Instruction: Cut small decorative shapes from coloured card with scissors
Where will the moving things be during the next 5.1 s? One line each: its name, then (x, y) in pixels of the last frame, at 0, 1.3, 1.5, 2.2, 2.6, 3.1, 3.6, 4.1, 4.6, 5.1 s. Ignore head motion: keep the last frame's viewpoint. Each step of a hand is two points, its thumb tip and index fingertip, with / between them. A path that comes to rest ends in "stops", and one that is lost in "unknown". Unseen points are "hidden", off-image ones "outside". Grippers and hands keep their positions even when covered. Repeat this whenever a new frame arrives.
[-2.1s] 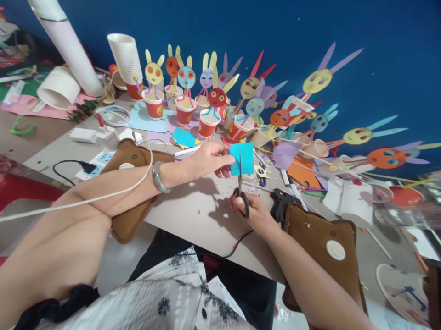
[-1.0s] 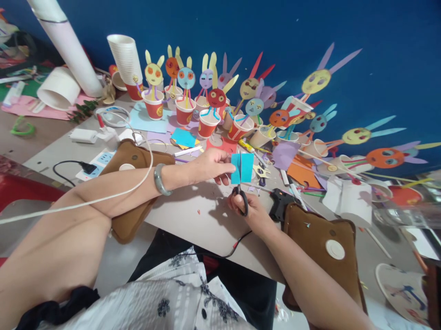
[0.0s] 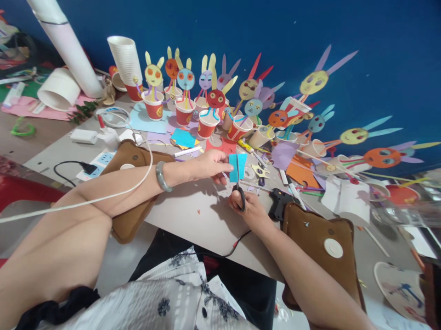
black-handled scissors: (238, 184) (232, 183) (231, 184) (268, 173) (247, 185) (236, 194) (249, 177) (263, 179) stops
turquoise card piece: (233, 168) (230, 151) (231, 152) (238, 176) (232, 189) (234, 189) (234, 189) (243, 186) (244, 185) (245, 188)
turquoise card offcut strip: (242, 167) (225, 177) (228, 173) (266, 159) stops
left hand: (234, 168)/(230, 170) (229, 157)/(228, 156) (230, 158)/(229, 156) (235, 176)/(233, 180) (237, 185)/(229, 190) (247, 185)/(235, 189) (236, 190)/(234, 191) (239, 196)/(236, 192) (241, 190)/(234, 192) (239, 192)/(234, 195)
right hand: (232, 189)/(241, 206) (231, 185)/(239, 191) (229, 186)/(236, 192) (259, 173)/(256, 174) (244, 189)/(247, 193) (237, 189)/(241, 194) (241, 186)/(241, 191) (247, 184)/(251, 190) (250, 185)/(251, 191) (246, 188)/(253, 193)

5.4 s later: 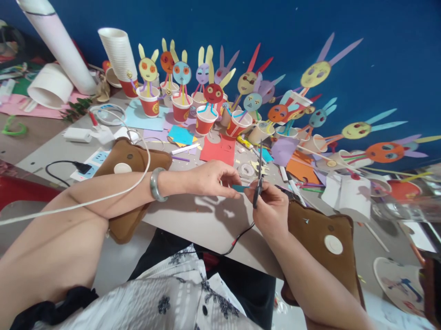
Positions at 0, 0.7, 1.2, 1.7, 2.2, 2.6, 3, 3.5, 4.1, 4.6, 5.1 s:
black-handled scissors: (259, 180) (254, 182) (273, 177) (257, 195) (255, 195) (256, 195) (256, 195) (255, 195) (254, 194) (254, 194) (257, 189)
turquoise card piece: (240, 188) (240, 191) (242, 183) (237, 150) (237, 153) (237, 152) (237, 151) (237, 151) (236, 158) (238, 170) (239, 164)
left hand: (241, 198)/(240, 190) (235, 193)/(236, 195) (241, 184)/(237, 184) (238, 149)/(229, 151) (237, 152)/(229, 154) (236, 152)/(228, 154) (235, 153)/(229, 154) (237, 152)/(228, 154) (240, 159)/(230, 158) (242, 177)/(232, 170) (241, 169)/(232, 168)
right hand: (243, 188)/(249, 194) (240, 190)/(244, 195) (251, 186)/(253, 196) (271, 224)/(245, 220) (268, 223)/(248, 223) (270, 222)/(249, 222) (270, 222)/(249, 222) (269, 222)/(249, 222) (267, 219)/(249, 222) (272, 213)/(254, 226) (276, 195)/(264, 223)

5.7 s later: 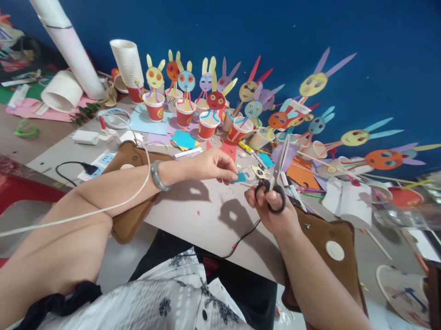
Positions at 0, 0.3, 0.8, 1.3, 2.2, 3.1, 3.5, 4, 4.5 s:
black-handled scissors: (274, 182) (247, 189) (258, 187) (260, 188) (257, 189) (268, 185) (264, 185) (265, 185) (278, 190)
turquoise card piece: (240, 177) (237, 194) (240, 193) (241, 193) (237, 196) (247, 189) (243, 188) (244, 187) (241, 157)
left hand: (241, 182)/(235, 180) (229, 197)/(231, 199) (235, 193)/(235, 193) (241, 193)/(236, 193) (232, 193)/(232, 196) (246, 196)/(245, 190) (246, 190)/(242, 190) (245, 188)/(239, 187) (242, 157)/(233, 160)
right hand: (268, 191)/(262, 205) (235, 196)/(240, 200) (240, 193)/(248, 199) (240, 194)/(249, 199) (243, 196)/(243, 199) (248, 190)/(252, 194) (243, 191)/(247, 197) (244, 191)/(247, 196) (268, 207)/(252, 208)

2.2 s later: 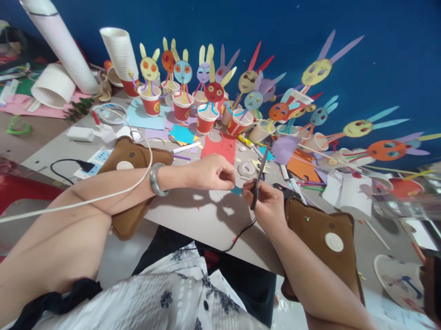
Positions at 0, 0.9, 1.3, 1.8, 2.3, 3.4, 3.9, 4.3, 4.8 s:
black-handled scissors: (257, 182) (268, 178) (264, 178) (265, 179) (278, 183) (248, 195) stops
turquoise card piece: (237, 191) (246, 183) (242, 183) (243, 181) (240, 150) (236, 147) stops
left hand: (231, 187)/(232, 190) (246, 190)/(244, 184) (245, 184)/(241, 184) (244, 182)/(239, 182) (241, 151)/(232, 153) (236, 147)/(232, 151) stops
right hand: (243, 190)/(242, 193) (247, 184)/(252, 188) (243, 185)/(246, 191) (244, 186)/(247, 190) (268, 201)/(252, 202) (256, 221)/(236, 220) stops

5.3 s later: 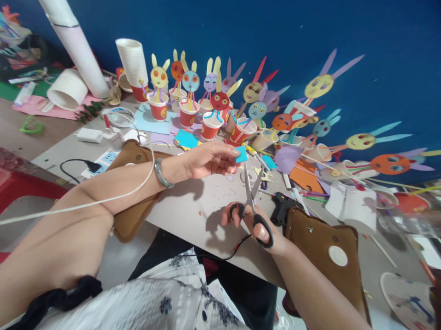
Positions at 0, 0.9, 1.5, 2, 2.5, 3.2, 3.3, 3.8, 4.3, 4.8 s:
black-handled scissors: (250, 203) (250, 202) (247, 204) (248, 204) (248, 204) (251, 203) (251, 203) (266, 195) (257, 204) (253, 204)
turquoise card piece: (240, 154) (241, 154) (241, 155) (241, 156) (241, 156) (245, 164) (247, 165) (251, 174) (243, 154) (243, 155)
left hand: (239, 153)/(235, 158) (240, 154)/(234, 158) (240, 154)/(235, 159) (241, 155)/(235, 158) (241, 155)/(235, 158) (248, 162)/(233, 164) (249, 165)/(235, 165) (257, 173)/(243, 172) (242, 154)/(238, 158) (242, 154)/(238, 158)
right hand: (259, 230)/(239, 228) (259, 231)/(239, 228) (258, 232)/(238, 229) (258, 232)/(238, 227) (258, 232)/(238, 227) (261, 231)/(239, 228) (262, 230)/(240, 227) (272, 221)/(248, 220) (267, 233)/(245, 230) (263, 233)/(243, 230)

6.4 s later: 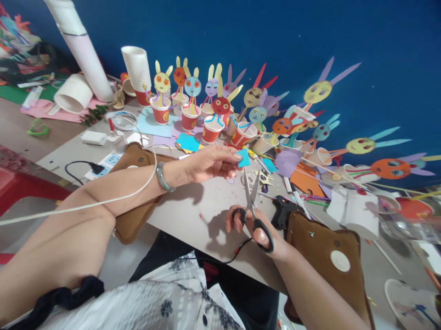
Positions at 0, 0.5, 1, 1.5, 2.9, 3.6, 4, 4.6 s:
right hand: (259, 235)/(243, 233) (260, 232)/(242, 231) (262, 233)/(243, 232) (261, 233)/(244, 233) (264, 237)/(244, 233) (263, 235)/(244, 234) (258, 234)/(244, 230) (252, 227)/(242, 227)

